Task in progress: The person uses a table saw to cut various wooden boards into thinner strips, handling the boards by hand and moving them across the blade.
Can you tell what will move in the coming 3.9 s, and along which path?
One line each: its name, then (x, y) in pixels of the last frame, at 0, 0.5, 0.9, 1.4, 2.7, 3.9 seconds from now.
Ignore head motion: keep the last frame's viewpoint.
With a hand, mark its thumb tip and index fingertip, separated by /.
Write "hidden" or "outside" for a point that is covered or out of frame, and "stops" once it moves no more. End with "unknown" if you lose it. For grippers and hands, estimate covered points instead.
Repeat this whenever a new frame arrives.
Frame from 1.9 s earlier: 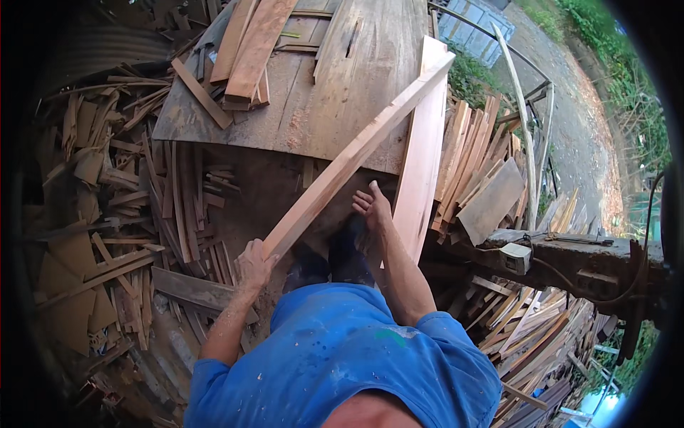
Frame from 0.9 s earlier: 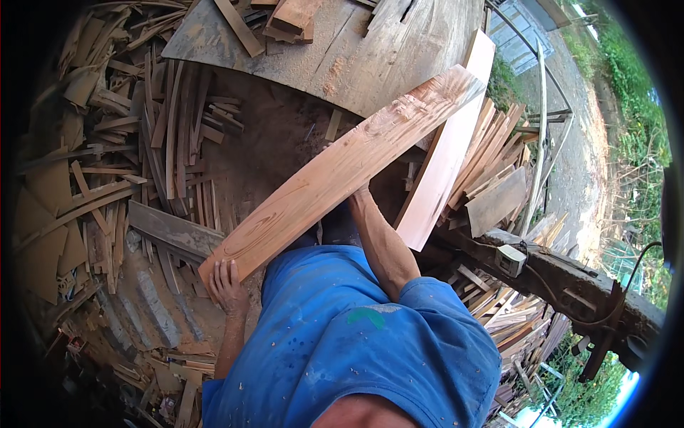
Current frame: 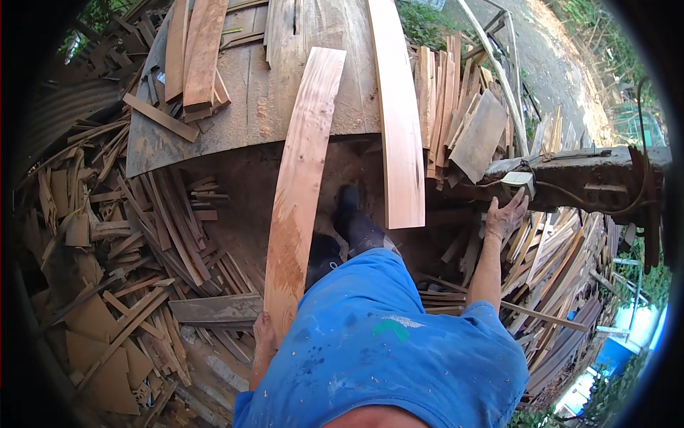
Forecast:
reddish wooden board with a dark stain: (298, 187) (293, 182) (296, 184) (313, 187) (295, 163) (287, 141)
left hand: (267, 312)/(268, 316) (268, 324)/(275, 325) (279, 326)/(286, 325) (315, 322)/(305, 327) (301, 284)/(295, 294) (290, 259)/(287, 268)
right hand: (494, 198)/(521, 186) (507, 200)/(530, 188) (508, 200)/(527, 187) (382, 179)/(393, 155) unknown

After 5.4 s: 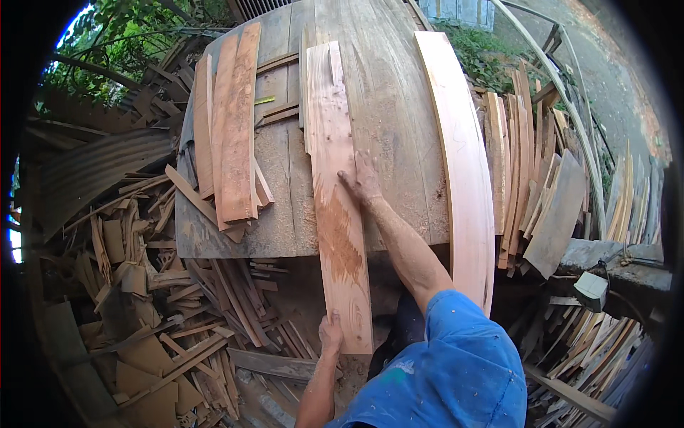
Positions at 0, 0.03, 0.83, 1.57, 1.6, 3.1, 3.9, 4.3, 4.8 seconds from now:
reddish wooden board with a dark stain: (337, 198) (331, 200) (329, 174) (323, 155) (322, 155) (325, 104) (316, 82) (316, 79) (318, 68)
left hand: (334, 312)/(333, 321) (333, 311)/(332, 320) (325, 269)/(325, 280) (320, 240)/(306, 254) (319, 240)/(304, 254) (322, 229)/(320, 188) (314, 199)/(311, 158) (315, 183)/(313, 145) (317, 160)/(315, 130)
right hand: (334, 174)/(354, 152) (334, 185)/(353, 161) (364, 340)/(358, 301) (354, 273)/(354, 251) (353, 271)/(353, 249) (345, 202)/(347, 179) (340, 176)/(338, 153) (346, 177)/(343, 152) (349, 158)/(346, 134)

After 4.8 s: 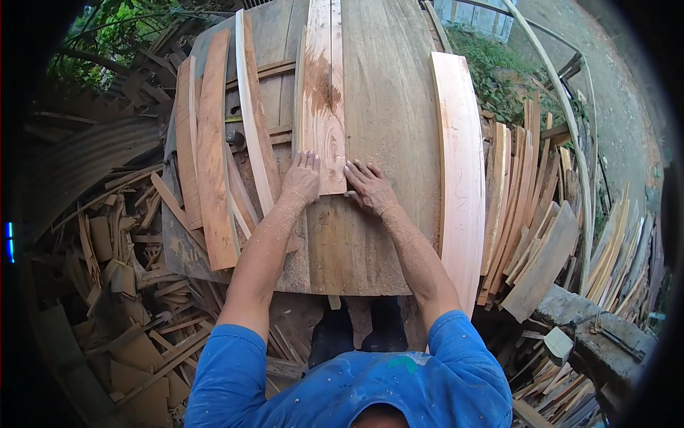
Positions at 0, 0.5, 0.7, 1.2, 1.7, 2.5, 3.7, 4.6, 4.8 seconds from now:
reddish wooden board with a dark stain: (322, 86) (316, 78) (311, 73) (315, 61) (315, 55) (315, 45) (315, 33) (315, 10) (317, 3)
thin wooden strip: hidden hidden hidden hidden hidden (336, 47) (336, 48) (350, 49) (351, 45)
left hand: (313, 191)/(312, 157) (318, 160)/(317, 137) (320, 151)/(318, 129) (321, 134)/(321, 114) (320, 121)/(320, 103) (320, 125)/(319, 91) (316, 109)/(317, 74) (317, 50)/(328, 33) (318, 42)/(327, 28)
right hand: (347, 193)/(346, 167) (352, 173)/(350, 148) (351, 165)/(350, 139) (354, 147)/(353, 124) (353, 134)/(351, 112) (351, 121)/(350, 101) (347, 121)/(348, 101) (361, 115)/(362, 96) (359, 116)/(362, 96)

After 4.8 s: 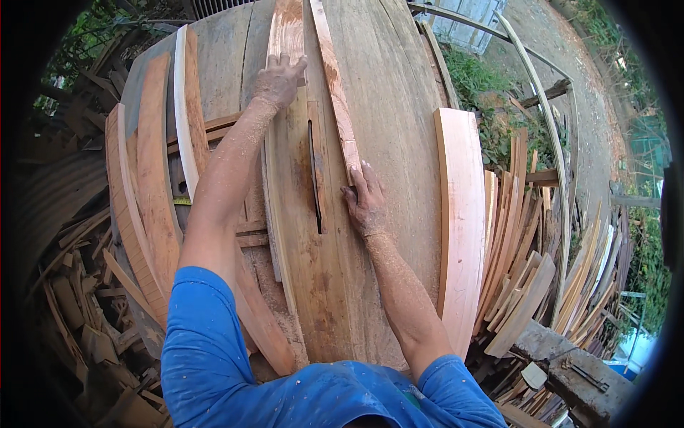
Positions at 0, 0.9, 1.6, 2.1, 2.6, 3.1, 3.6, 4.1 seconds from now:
reddish wooden board with a dark stain: (287, 16) (204, 192) (270, 325) (251, 345) (241, 331) (257, 336) stops
thin wooden strip: (333, 83) (346, 72) (383, 183) (402, 202) (194, 311) (189, 345) (195, 373) (195, 373)
wide pale pink wooden board: (463, 230) (463, 230) (463, 230) (463, 230) (463, 230) (463, 230) (460, 284) (433, 290)
left hand: (289, 79)/(303, 58) (217, 325)/(227, 302) (319, 368)/(297, 360) (316, 374)/(287, 369) (311, 367)/(296, 361) (311, 408)/(301, 402) (333, 403)/(326, 392) (415, 392)/(405, 380)
right hand: (347, 191)/(353, 167) (382, 209)/(388, 193) (414, 360)/(409, 338) (417, 391)/(418, 373) outside outside (416, 374)/(431, 361) (430, 379)/(430, 374)

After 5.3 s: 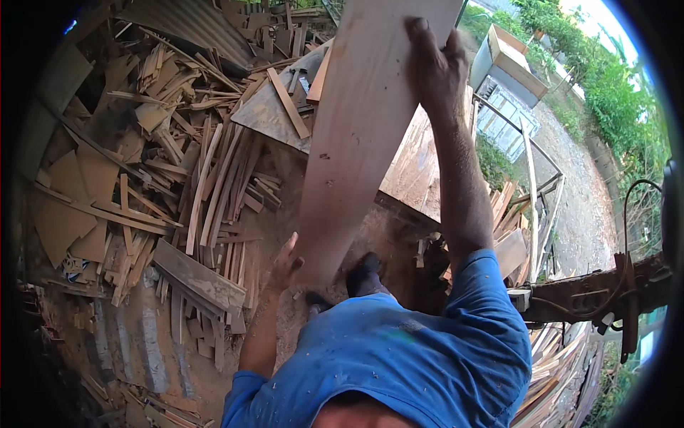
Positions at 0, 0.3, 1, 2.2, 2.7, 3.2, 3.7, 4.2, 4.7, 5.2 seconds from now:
wide pale pink wooden board: (358, 118) (367, 178) (371, 205) (370, 189) (372, 183) (374, 175) (379, 167) (381, 162) (375, 163) (383, 153)
left hand: (293, 257)/(288, 236) (286, 284)/(282, 284) (316, 310)/(305, 320) (308, 268)/(301, 281) (310, 264)/(302, 279) (312, 254)/(306, 270) (317, 237)/(313, 252) (320, 225)/(316, 241) (326, 210)/(322, 227) (337, 192)/(331, 210)
right hand: (411, 25)/(415, 28) (417, 129)/(412, 135) (391, 183)/(395, 182) (388, 164)/(401, 165) (389, 161)/(402, 162) (392, 151)/(404, 153) (396, 143)/(408, 146) (384, 168)/(396, 166) unknown

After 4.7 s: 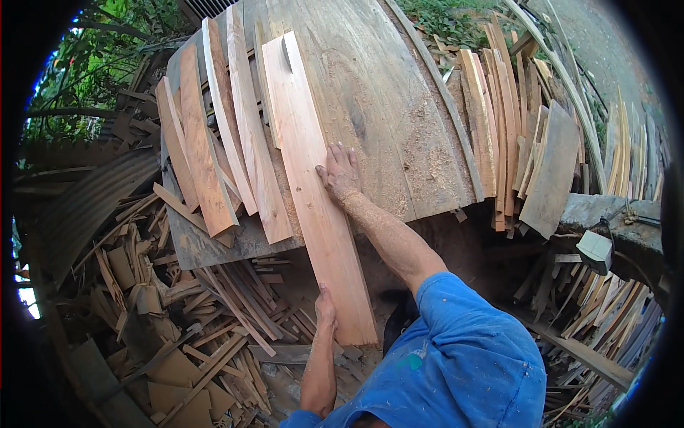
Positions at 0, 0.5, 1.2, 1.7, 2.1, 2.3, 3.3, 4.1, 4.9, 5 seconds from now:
wide pale pink wooden board: (314, 193) (310, 175) (300, 156) (299, 151) (303, 142) (298, 132) (293, 102) (287, 76) (284, 64) (284, 62)
left hand: (321, 285)/(334, 288) (311, 260)/(326, 266) (301, 231)/(315, 239) (300, 230)/(313, 239) (342, 278)/(324, 243) (331, 261)/(317, 227) (305, 203)/(303, 177) (297, 182)/(288, 151) (287, 162)/(281, 128) (286, 157)/(280, 123)

